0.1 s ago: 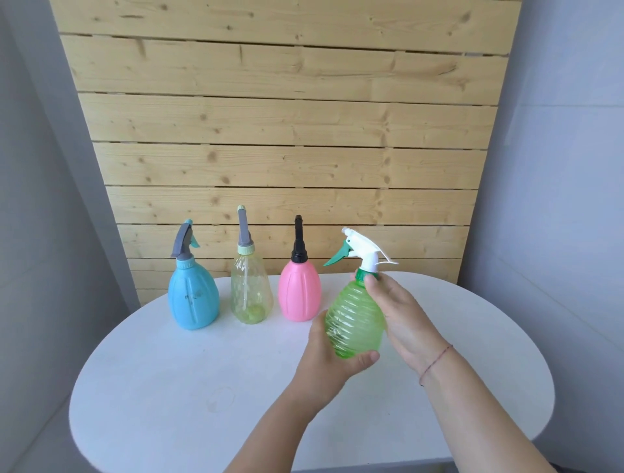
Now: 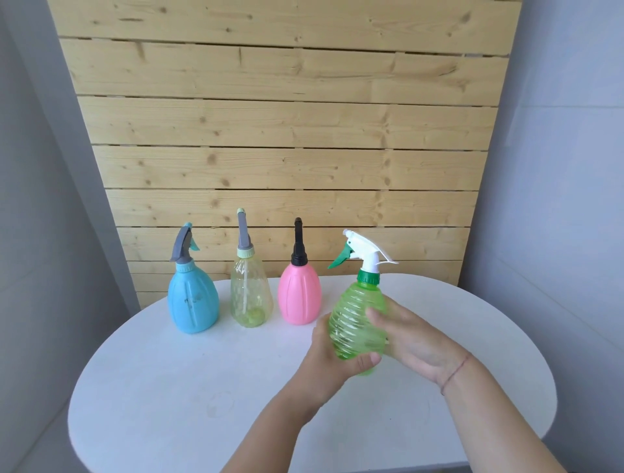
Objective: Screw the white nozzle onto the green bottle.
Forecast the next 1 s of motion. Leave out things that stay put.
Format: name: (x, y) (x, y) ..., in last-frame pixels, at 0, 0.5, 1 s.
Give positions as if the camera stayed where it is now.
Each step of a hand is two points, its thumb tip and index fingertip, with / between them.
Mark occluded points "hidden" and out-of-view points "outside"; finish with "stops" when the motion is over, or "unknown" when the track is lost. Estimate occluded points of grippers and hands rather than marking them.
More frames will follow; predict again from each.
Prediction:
green ribbed spray bottle with white nozzle: (359, 312) (367, 270) (361, 279)
left hand: (379, 358)/(350, 312) (373, 313)/(358, 267) (367, 318)/(352, 274)
right hand: (362, 308)/(347, 301) (353, 287)/(367, 262) (349, 296)/(360, 268)

